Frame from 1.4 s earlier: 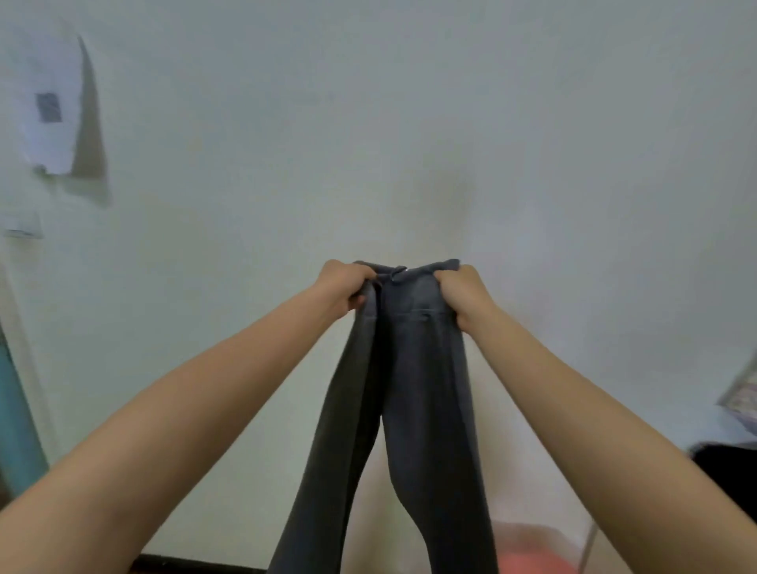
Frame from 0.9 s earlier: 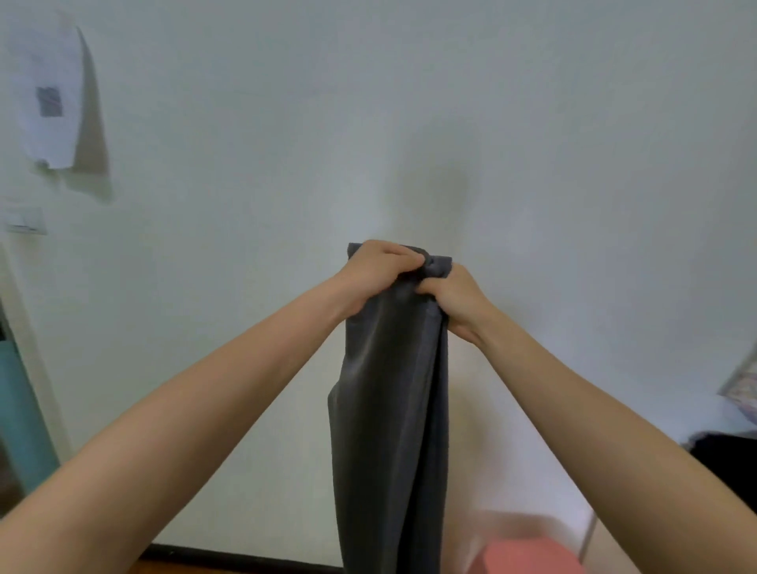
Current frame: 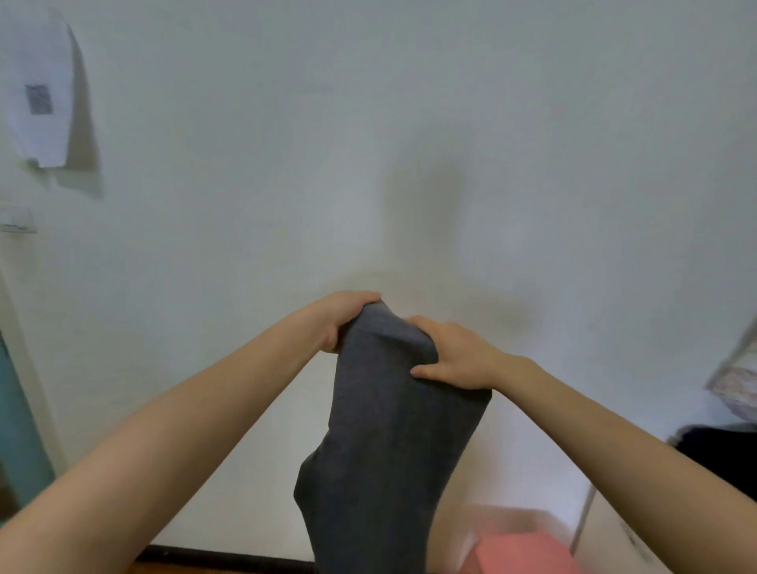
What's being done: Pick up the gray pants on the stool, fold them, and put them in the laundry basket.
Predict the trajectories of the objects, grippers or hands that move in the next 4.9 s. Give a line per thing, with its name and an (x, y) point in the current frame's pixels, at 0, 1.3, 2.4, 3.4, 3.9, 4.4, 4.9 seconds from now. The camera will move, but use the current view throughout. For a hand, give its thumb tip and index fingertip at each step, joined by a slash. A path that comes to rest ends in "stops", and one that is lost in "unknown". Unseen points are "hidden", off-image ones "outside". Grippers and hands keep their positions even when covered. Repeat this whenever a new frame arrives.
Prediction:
dark gray pants: (384, 438) (422, 448) (414, 447) (403, 469) (403, 466) (371, 469) (409, 472)
left hand: (388, 298)/(387, 321) (390, 380)/(399, 373) (381, 383)/(404, 348) (390, 451)/(404, 356) (390, 428)/(398, 391) (389, 429)/(399, 423) (395, 447)/(419, 369)
right hand: (409, 369)/(396, 323) (406, 405)/(406, 334) (421, 388)/(414, 399) (415, 415)/(401, 387) (419, 411)/(403, 358) (415, 430)/(409, 367) (423, 423)/(414, 403)

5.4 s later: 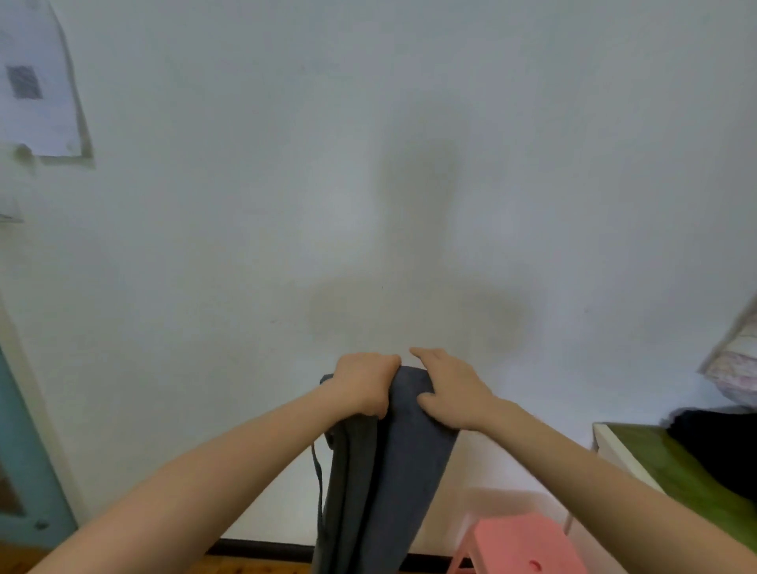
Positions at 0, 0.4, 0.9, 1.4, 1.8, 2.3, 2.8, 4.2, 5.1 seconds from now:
dark gray pants: (384, 462) (370, 454) (413, 461) (388, 462) (383, 468) (402, 460) (413, 462) (424, 433) (412, 435)
left hand: (384, 404)/(391, 374) (396, 412)/(400, 393) (412, 420)/(419, 348) (393, 418)/(398, 380) (395, 428)/(403, 411) (400, 449)/(406, 364) (387, 401)/(424, 363) (399, 403)/(420, 366) (410, 465)/(427, 368)
right hand: (424, 397)/(411, 352) (420, 426)/(412, 355) (440, 399)/(427, 385) (426, 388)/(418, 350) (427, 435)/(412, 369) (434, 410)/(427, 380) (441, 426)/(426, 416) (441, 426)/(423, 401) (431, 421)/(421, 378)

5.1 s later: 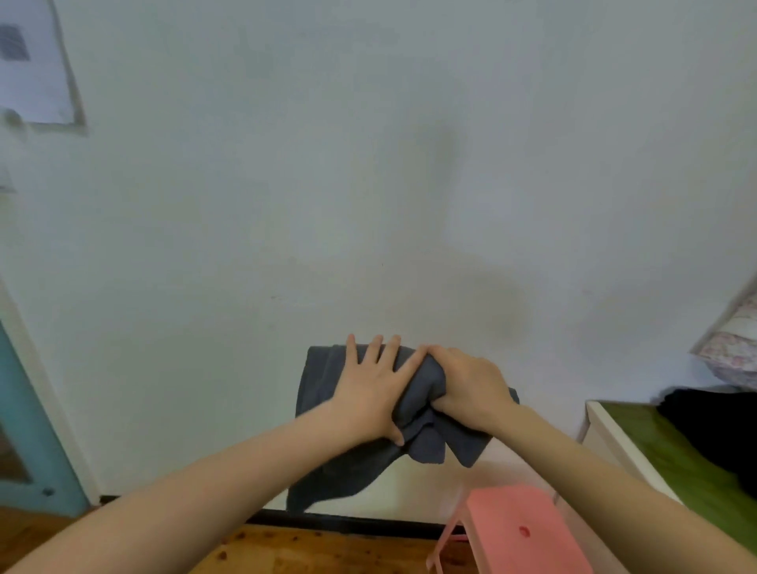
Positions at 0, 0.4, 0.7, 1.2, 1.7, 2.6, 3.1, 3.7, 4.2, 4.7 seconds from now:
dark gray pants: (412, 405) (415, 397) (411, 383) (414, 388) (411, 399) outside outside outside outside outside
left hand: (409, 433)/(428, 340) (374, 391)/(396, 359) (395, 371)/(409, 340) (377, 351)/(387, 378) (370, 391)/(366, 376) outside outside outside outside outside
right hand: (430, 392)/(422, 351) (424, 403)/(414, 356) (427, 388)/(432, 333) (440, 389)/(439, 365) (462, 437)/(470, 418) outside outside outside outside outside

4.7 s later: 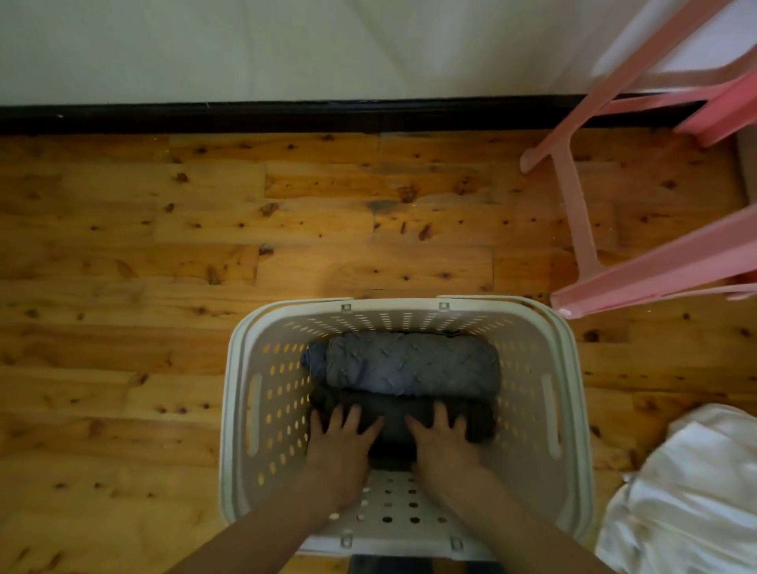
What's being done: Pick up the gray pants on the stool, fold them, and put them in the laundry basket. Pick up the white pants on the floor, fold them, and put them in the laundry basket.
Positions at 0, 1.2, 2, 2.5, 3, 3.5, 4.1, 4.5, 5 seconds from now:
dark gray pants: (397, 426) outside hidden hidden hidden hidden hidden hidden hidden
white long-sleeved dress: (692, 503) (692, 503) (679, 512) outside hidden hidden hidden hidden hidden
left hand: (368, 449)/(379, 405) outside outside unknown
right hand: (422, 459)/(411, 409) outside outside unknown

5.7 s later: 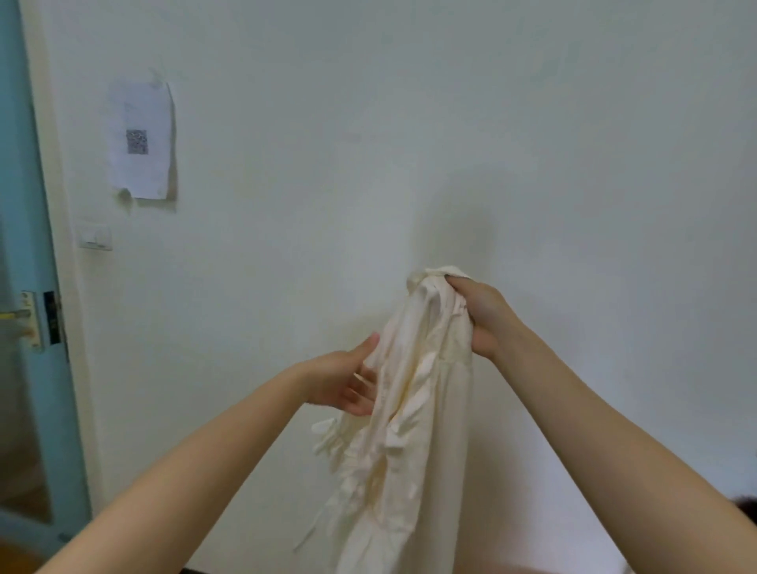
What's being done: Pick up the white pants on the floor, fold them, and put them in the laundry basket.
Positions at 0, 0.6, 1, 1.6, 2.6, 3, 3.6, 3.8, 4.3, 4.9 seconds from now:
white long-sleeved dress: (408, 426) (393, 430) (417, 425) (427, 447) (436, 447) (410, 435) (417, 450) (427, 429) (443, 432) (423, 436)
left hand: (380, 334)/(379, 383) (422, 293)/(449, 282) (399, 311)/(417, 285) (305, 318)/(314, 315) (324, 319)/(310, 321) (350, 285)/(326, 324) (422, 280)/(420, 300) (434, 287)/(437, 288) (483, 248)/(475, 258) (482, 275)/(466, 291)
right hand: (430, 280)/(420, 285) (459, 347)/(457, 317) (474, 260)/(468, 259) (582, 330)/(572, 333) (552, 387)/(528, 385) (507, 333)/(508, 340) (438, 296)/(442, 307) (437, 293)/(435, 296) (467, 267)/(443, 267) (454, 367)/(444, 341)

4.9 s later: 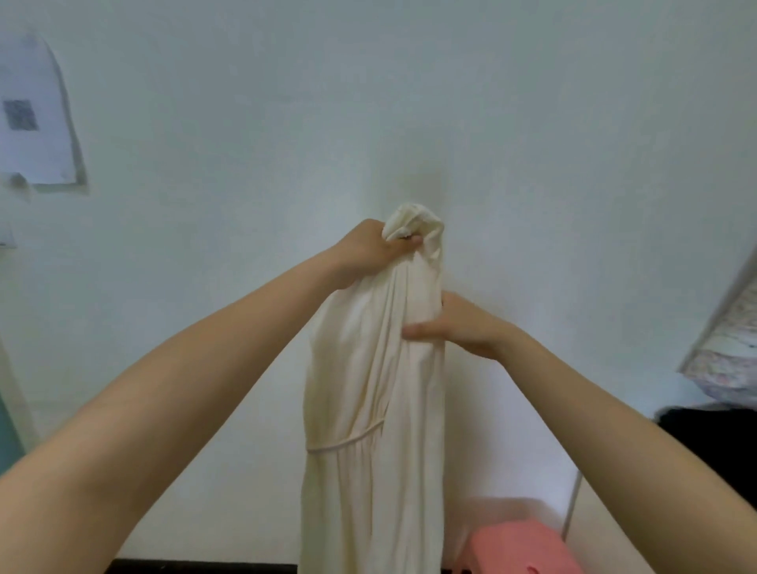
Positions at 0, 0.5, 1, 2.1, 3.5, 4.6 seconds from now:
white long-sleeved dress: (378, 402) (394, 407) (373, 410) (403, 442) (407, 435) (397, 449)
left hand: (423, 235)/(410, 254) (443, 239)/(429, 262) (397, 261)/(386, 278) (425, 366)/(409, 290) (411, 414)/(418, 308) (413, 373)/(415, 366)
right hand: (403, 331)/(393, 306) (410, 318)/(398, 316) (386, 328)/(374, 327) (395, 317)/(395, 326) (415, 364)/(411, 331) (420, 366)/(402, 326)

